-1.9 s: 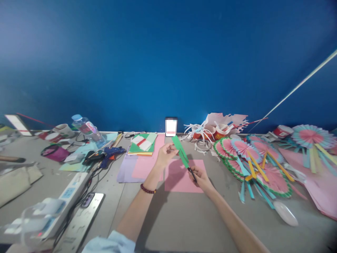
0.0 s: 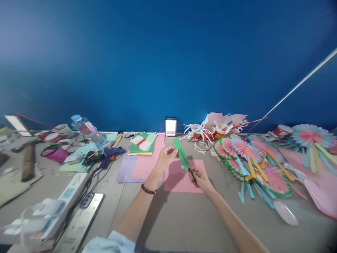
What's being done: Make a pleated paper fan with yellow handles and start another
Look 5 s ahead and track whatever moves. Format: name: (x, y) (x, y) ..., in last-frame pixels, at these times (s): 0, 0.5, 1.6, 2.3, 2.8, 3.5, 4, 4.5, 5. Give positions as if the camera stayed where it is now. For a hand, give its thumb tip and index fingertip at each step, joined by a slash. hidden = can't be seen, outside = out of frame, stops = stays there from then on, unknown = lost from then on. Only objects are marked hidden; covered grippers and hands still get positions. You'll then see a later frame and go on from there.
green paper strip: (181, 153) (181, 153) (182, 155) (181, 156) (182, 157) (183, 158) (184, 160) stops
left hand: (179, 149)/(178, 154) (180, 149)/(178, 154) (183, 152)/(181, 156) (179, 149)/(176, 156) (181, 150)/(178, 156) (182, 151)/(179, 157) (184, 152)/(179, 158) (184, 153)/(180, 159) (186, 154)/(180, 160)

